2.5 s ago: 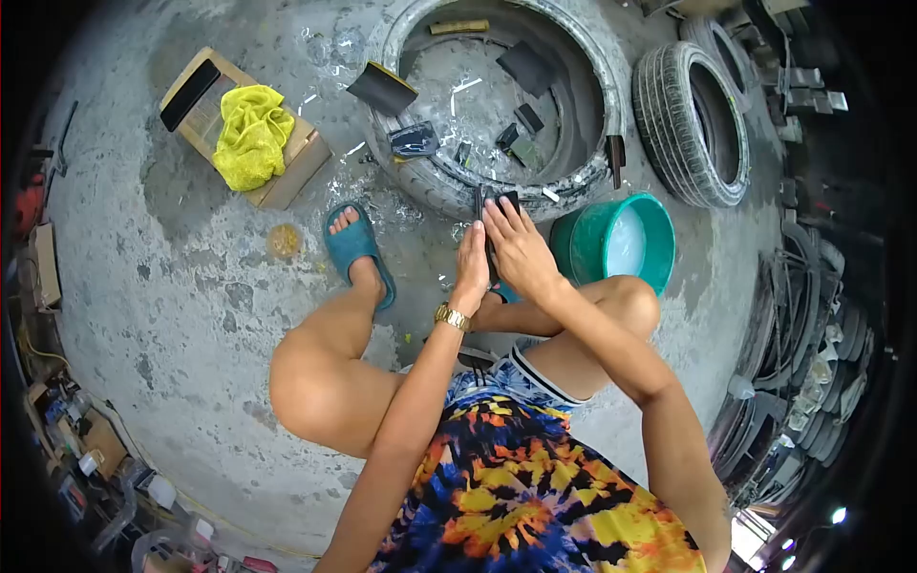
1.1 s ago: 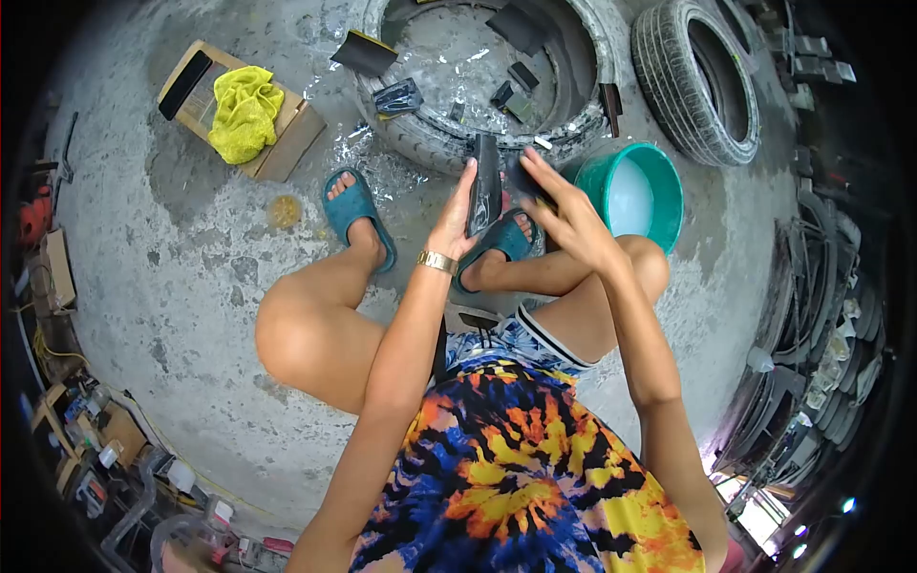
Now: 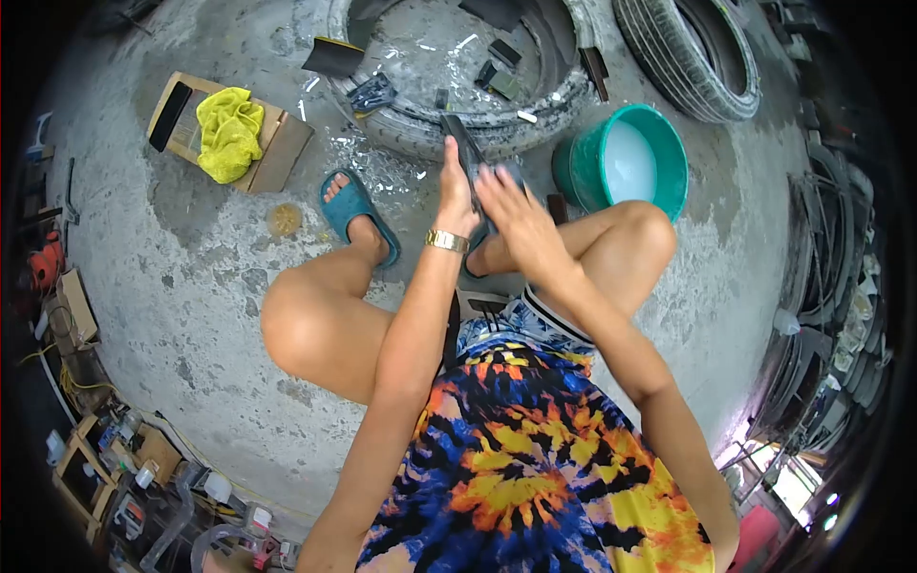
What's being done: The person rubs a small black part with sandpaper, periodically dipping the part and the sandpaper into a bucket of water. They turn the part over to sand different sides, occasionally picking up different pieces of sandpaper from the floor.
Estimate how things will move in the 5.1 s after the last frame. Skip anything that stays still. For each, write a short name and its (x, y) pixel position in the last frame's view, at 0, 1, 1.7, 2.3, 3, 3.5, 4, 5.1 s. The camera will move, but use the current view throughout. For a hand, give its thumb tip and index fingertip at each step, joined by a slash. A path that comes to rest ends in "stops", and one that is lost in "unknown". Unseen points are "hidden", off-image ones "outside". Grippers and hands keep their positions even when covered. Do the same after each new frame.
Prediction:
black sandpaper with yellow backing: (506, 179) (496, 186) hidden hidden (497, 187) (500, 200) (494, 188) (515, 205)
left hand: (444, 137)/(478, 151) (456, 145)/(468, 150) (455, 154)/(472, 173) (457, 163)/(477, 173) (456, 154)/(468, 192) (458, 154)/(471, 190) (461, 155)/(473, 193) (443, 145)/(458, 172)
right hand: (505, 221)/(484, 180) (497, 240)/(480, 192) (514, 233)/(493, 191) (497, 236)/(512, 174) (501, 242)/(482, 204) (493, 236)/(480, 195) (497, 239)/(482, 199) (510, 202)/(510, 190)

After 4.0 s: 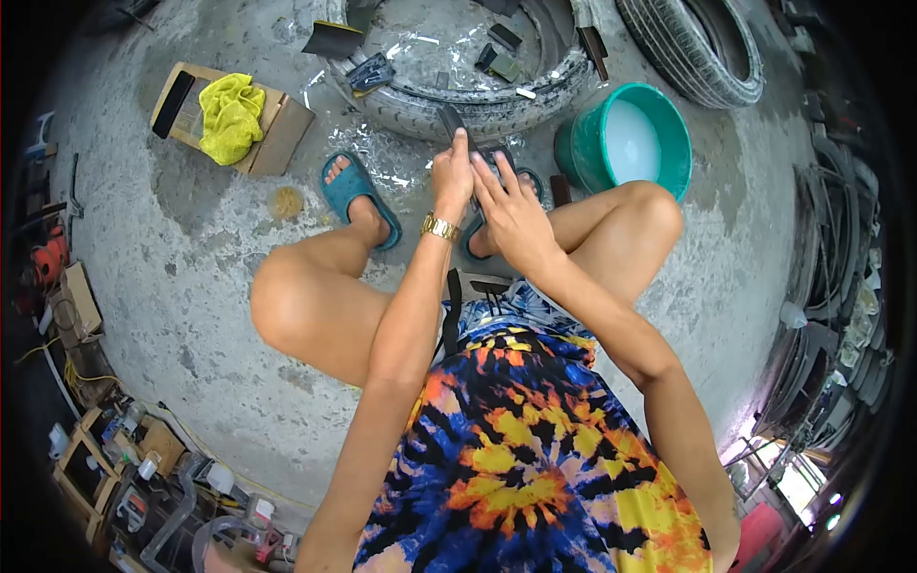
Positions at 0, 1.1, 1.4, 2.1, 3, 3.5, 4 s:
long black carbon-pattern part: (463, 140) (450, 138) (452, 136) (446, 126) (448, 134) (448, 130) (441, 132)
black sandpaper with yellow backing: (493, 159) (515, 177) (522, 174) (488, 165) (496, 174) (499, 161) (492, 160)
left hand: (459, 128)/(472, 167) (441, 119)/(457, 146) (443, 121)/(458, 152) (444, 124)/(447, 150) (438, 119)/(450, 147) (436, 116)/(453, 142) (432, 123)/(446, 140)
right hand: (496, 212)/(480, 170) (510, 174)/(509, 164) (511, 165)/(510, 163) (472, 168)/(481, 157) (474, 171)/(483, 165) (474, 149)/(483, 149) (468, 160)/(477, 156)

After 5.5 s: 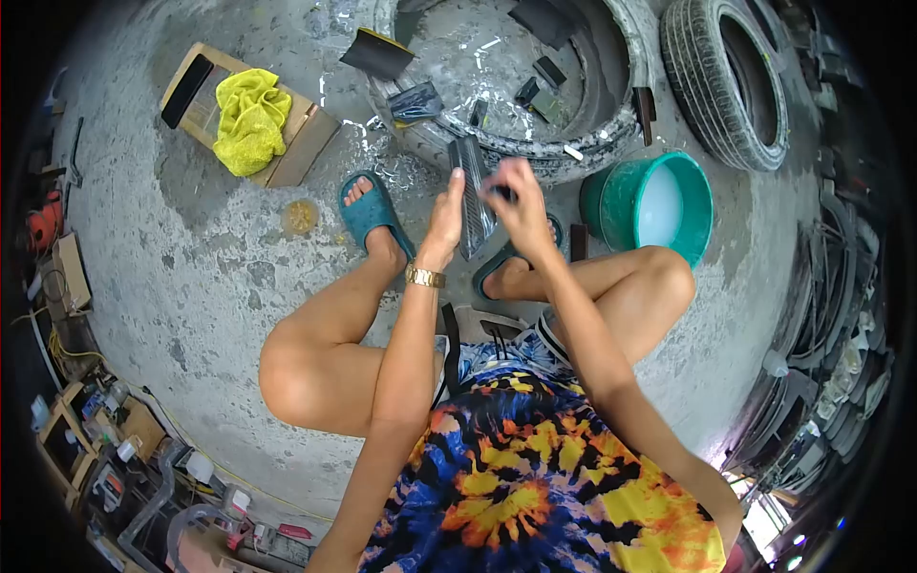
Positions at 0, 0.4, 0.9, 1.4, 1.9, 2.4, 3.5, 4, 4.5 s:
long black carbon-pattern part: (471, 198) (463, 199) (467, 202) (479, 194) (580, 259) (499, 206) (499, 166) (490, 166) (490, 164)
black sandpaper with yellow backing: (503, 192) (503, 187) (486, 172) (537, 156) (621, 222) (634, 209) (536, 195) (520, 195) (518, 199)
left hand: (455, 169)/(482, 197) (445, 179)/(472, 190) (448, 181)/(476, 198) (475, 185)/(474, 227) (511, 211)/(517, 211) (499, 198)/(491, 194) (520, 200)/(505, 176) (478, 172)/(485, 170) (477, 173)/(496, 177)
right hand: (481, 193)/(490, 183) (478, 194)/(487, 185) (477, 175)/(483, 162) (509, 160)/(517, 149) (609, 246)/(607, 226) (627, 207)/(626, 207) (529, 188)/(531, 178) (508, 192)/(521, 191) (506, 197)/(512, 192)

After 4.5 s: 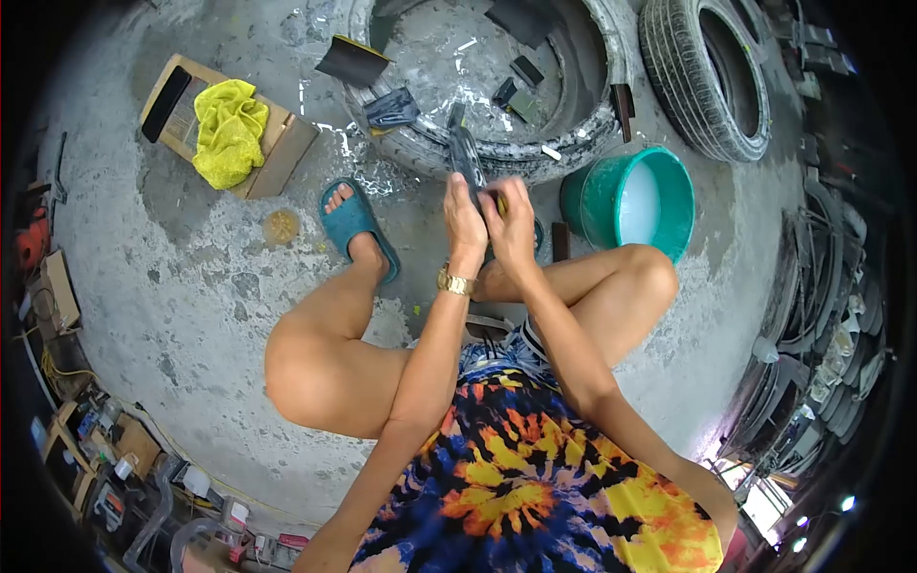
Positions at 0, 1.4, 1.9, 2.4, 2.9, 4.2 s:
long black carbon-pattern part: (467, 168) (465, 181) (467, 175) (468, 177) (465, 172) (452, 181)
black sandpaper with yellow backing: (496, 202) (477, 145) (493, 198) (483, 167) (521, 260) (481, 181)
left hand: (455, 178)/(474, 180) (460, 189)/(463, 181) (451, 177)/(467, 179) (450, 178)/(472, 181) (438, 169)/(461, 170) (429, 179)/(455, 190)
right hand: (484, 200)/(490, 195) (465, 141)/(474, 138) (478, 192)/(486, 188) (476, 175)/(485, 169) (506, 249)/(509, 241) (465, 168)/(470, 160)

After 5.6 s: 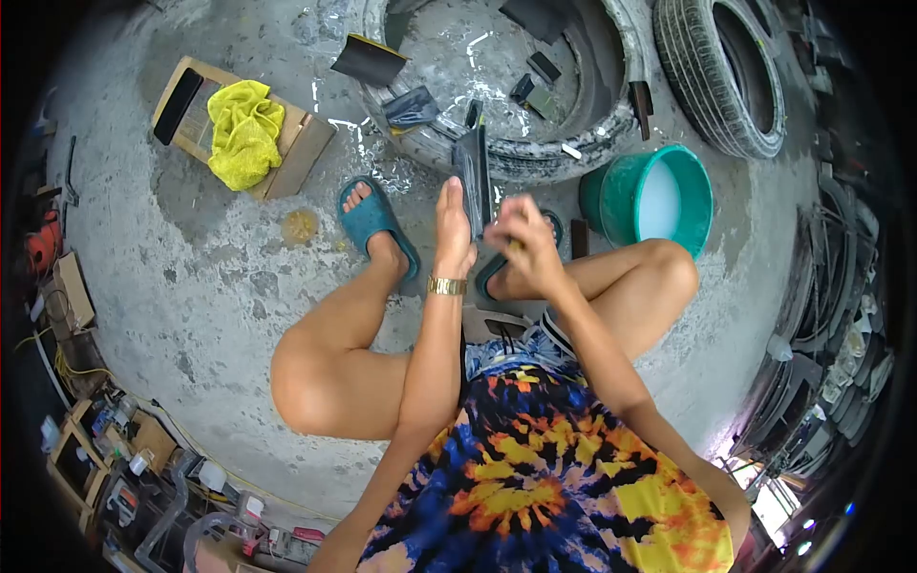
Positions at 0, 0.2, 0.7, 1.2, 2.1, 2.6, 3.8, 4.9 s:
long black carbon-pattern part: (473, 182) (511, 172) (670, 200) (644, 204) (688, 232) (594, 241) (484, 186) (486, 179)
black sandpaper with yellow backing: (513, 233) (624, 252) (630, 218) (690, 246) (676, 258) hidden (663, 173) hidden
left hand: (449, 175)/(471, 183) (493, 176)/(506, 186) (664, 217)/(663, 190) (639, 215)/(640, 197) (675, 261)/(682, 232) (587, 243)/(589, 220) (473, 159)/(494, 176) (479, 158)/(478, 151)
right hand: (492, 240)/(493, 230) (619, 255)/(622, 246) (628, 212)/(626, 204) (689, 248)/(698, 228) (667, 261)/(684, 245) (651, 258)/(656, 246) (670, 177)/(661, 159) (504, 247)/(503, 207)

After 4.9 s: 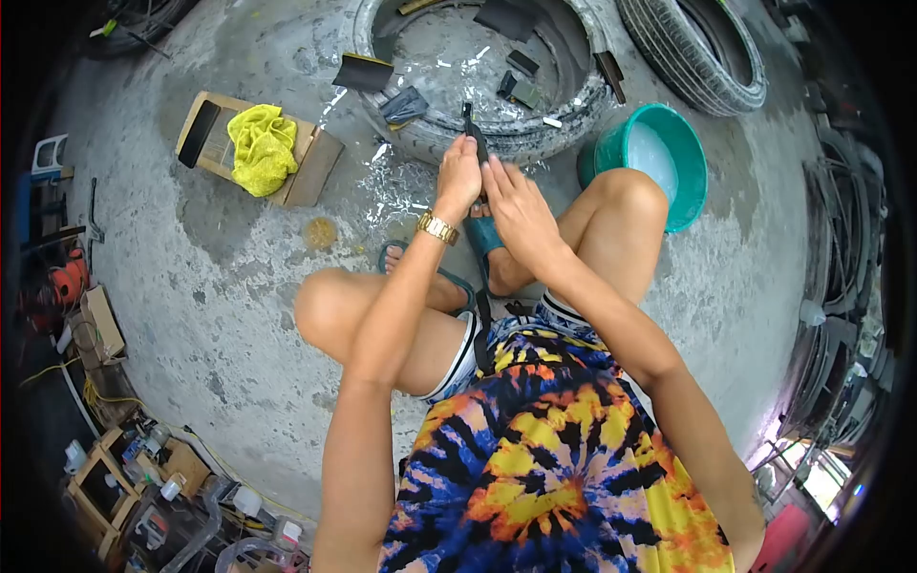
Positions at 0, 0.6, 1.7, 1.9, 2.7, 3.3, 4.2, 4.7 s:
black sandpaper with yellow backing: hidden hidden hidden hidden hidden (484, 128) (650, 147) hidden
left hand: (465, 134)/(466, 134) (460, 135)/(463, 133) (456, 123)/(477, 137) (457, 127)/(478, 138) (458, 156)/(463, 153) (459, 161)/(461, 151) (461, 157)/(483, 162) (474, 156)/(489, 177)
right hand: (498, 203)/(491, 167) (507, 205)/(496, 171) (502, 215)/(488, 169) (504, 212)/(488, 167) (490, 152)/(479, 123) (494, 135)/(482, 123) (654, 147)/(644, 139) (494, 153)/(485, 122)

